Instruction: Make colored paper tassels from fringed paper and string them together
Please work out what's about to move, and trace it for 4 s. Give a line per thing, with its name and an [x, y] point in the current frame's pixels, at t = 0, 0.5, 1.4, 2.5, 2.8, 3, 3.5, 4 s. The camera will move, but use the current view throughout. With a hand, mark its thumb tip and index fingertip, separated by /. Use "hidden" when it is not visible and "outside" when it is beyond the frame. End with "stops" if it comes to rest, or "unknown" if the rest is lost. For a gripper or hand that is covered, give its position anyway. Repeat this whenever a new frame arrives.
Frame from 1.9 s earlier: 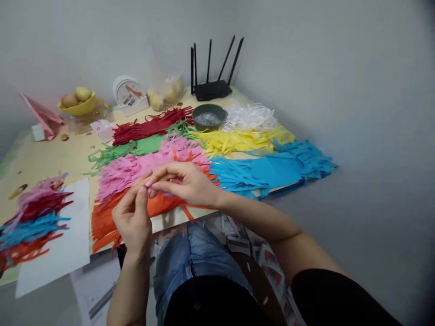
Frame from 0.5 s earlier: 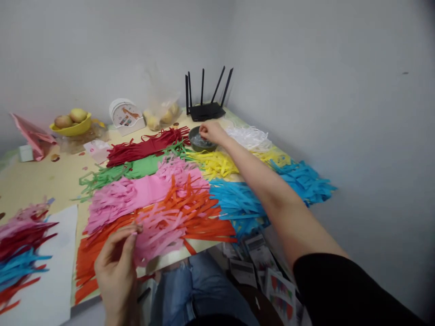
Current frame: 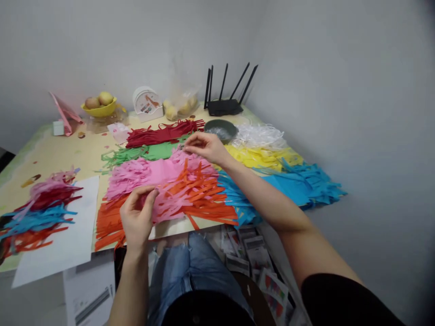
pink paper tassel: [165, 201] [158, 204] [166, 194] [159, 210] [160, 220] [159, 222] [159, 231] [138, 257]
left hand: [155, 190]/[154, 189] [145, 206]/[141, 203] [153, 199]/[148, 196] [161, 195]/[162, 195] [159, 202]/[161, 200] [161, 204]/[164, 204] [161, 208]/[160, 205] [158, 220]/[159, 223]
right hand: [187, 146]/[187, 143] [217, 125]/[220, 123] [216, 134]/[219, 130] [166, 201]/[166, 194] [163, 204]/[164, 199] [162, 205]/[163, 201] [161, 206]/[162, 202] [156, 222]/[156, 225]

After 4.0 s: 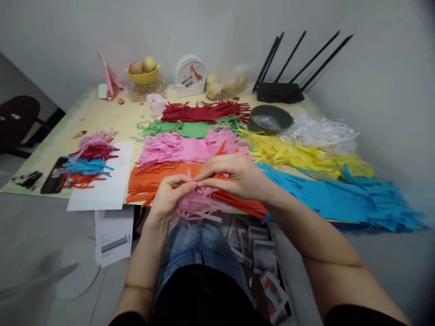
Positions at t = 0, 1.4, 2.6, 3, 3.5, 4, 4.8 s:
pink paper tassel: [195, 202] [99, 134] stops
yellow fringed paper tassel: hidden hidden [313, 144] [319, 144] [313, 126] [215, 59] [203, 151]
left hand: [198, 183]/[194, 188] [189, 120]/[189, 121] [309, 149]/[299, 148] [307, 139]/[303, 142] [295, 103]/[293, 105] [197, 44]/[195, 40] [175, 150]/[179, 147]
right hand: [197, 184]/[195, 187] [318, 158]/[314, 154] [324, 155]/[319, 151] [326, 153]/[322, 142] [304, 143]/[307, 140] [325, 146]/[324, 153] [229, 158]/[228, 156]

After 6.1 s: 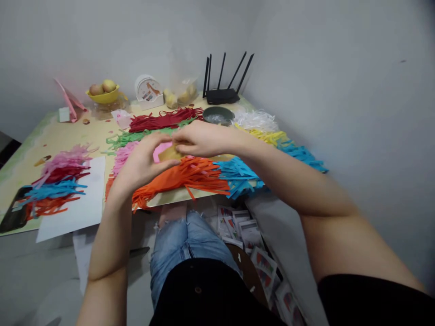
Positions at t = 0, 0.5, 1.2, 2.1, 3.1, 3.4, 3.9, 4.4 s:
yellow fringed paper tassel: [170, 154] [174, 154] [182, 149] [177, 162] [180, 165] [176, 160] [169, 163] [172, 163]
left hand: [175, 161]/[169, 148] [166, 155]/[157, 158] [174, 157]/[170, 151] [156, 174]/[158, 177] [176, 168]/[166, 171] [169, 164]/[163, 168] [162, 170]/[154, 174] [150, 167]/[149, 165]
right hand: [182, 147]/[183, 153] [182, 156]/[190, 151] [192, 144]/[193, 145] [193, 153]/[199, 163] [201, 162]/[206, 167] [181, 156]/[176, 153] [176, 164]/[172, 164] [184, 158]/[182, 155]

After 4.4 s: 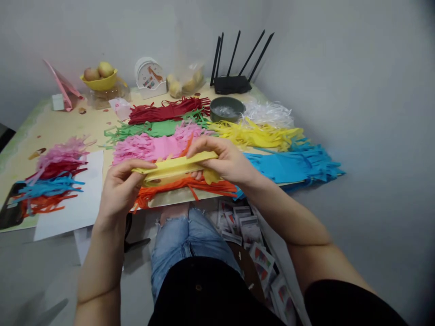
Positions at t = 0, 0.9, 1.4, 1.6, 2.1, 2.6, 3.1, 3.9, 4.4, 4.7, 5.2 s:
left hand: [150, 172]/[148, 169] [162, 177]/[158, 172] [154, 176]/[155, 176] [152, 178]/[152, 182] [161, 180]/[155, 182] [153, 178]/[162, 176] [168, 180]/[169, 172] [159, 173]/[162, 171] [156, 173]/[163, 169] [159, 174]/[164, 175] [170, 180]/[173, 181]
right hand: [191, 164]/[188, 159] [192, 166]/[186, 162] [191, 166]/[181, 167] [193, 169]/[183, 173] [190, 166]/[181, 163] [188, 168]/[180, 163] [188, 170]/[177, 170] [188, 165]/[182, 163] [189, 163]/[184, 164] [194, 166]/[190, 169] [197, 170]/[190, 177]

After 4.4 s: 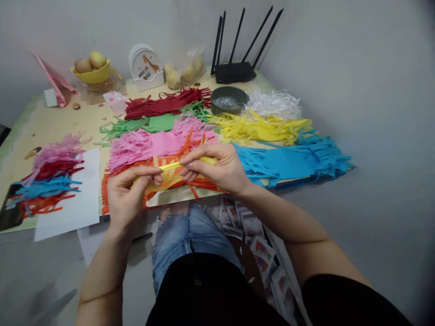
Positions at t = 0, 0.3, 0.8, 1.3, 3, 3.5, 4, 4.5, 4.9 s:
left hand: [151, 175]/[157, 172] [154, 177]/[159, 178] [165, 184]/[169, 184] [167, 176]/[171, 175] [153, 159]/[154, 165] [157, 158]/[155, 164] [156, 161]/[153, 165] [166, 149]/[165, 148] [162, 162]/[164, 162]
right hand: [184, 166]/[180, 167] [190, 169]/[186, 171] [195, 172]/[187, 180] [191, 170]/[175, 162] [222, 107]/[226, 102] [223, 103]/[226, 99] [216, 99]/[220, 95] [172, 147]/[170, 149] [162, 161]/[165, 160]

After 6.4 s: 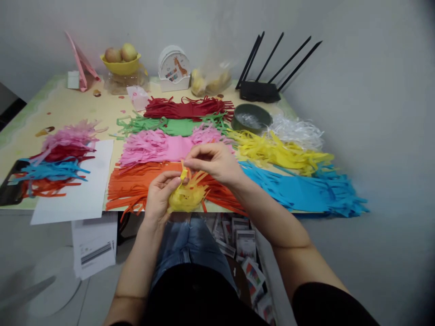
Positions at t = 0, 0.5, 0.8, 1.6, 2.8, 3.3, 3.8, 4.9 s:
yellow fringed paper tassel: [186, 192] [183, 187] [99, 139] hidden hidden hidden [73, 125] [73, 125]
yellow fringed paper sheet: hidden hidden hidden hidden [292, 142] [280, 102] [209, 81] [205, 166]
left hand: [184, 178]/[178, 176] [185, 178]/[179, 177] [86, 125]/[88, 117] unknown
right hand: [182, 167]/[184, 170] [178, 162]/[184, 165] [207, 155]/[200, 143] [299, 159]/[293, 155] [288, 151]/[281, 146] [295, 135]/[295, 130] [306, 142]/[302, 147] [235, 164]/[228, 164]

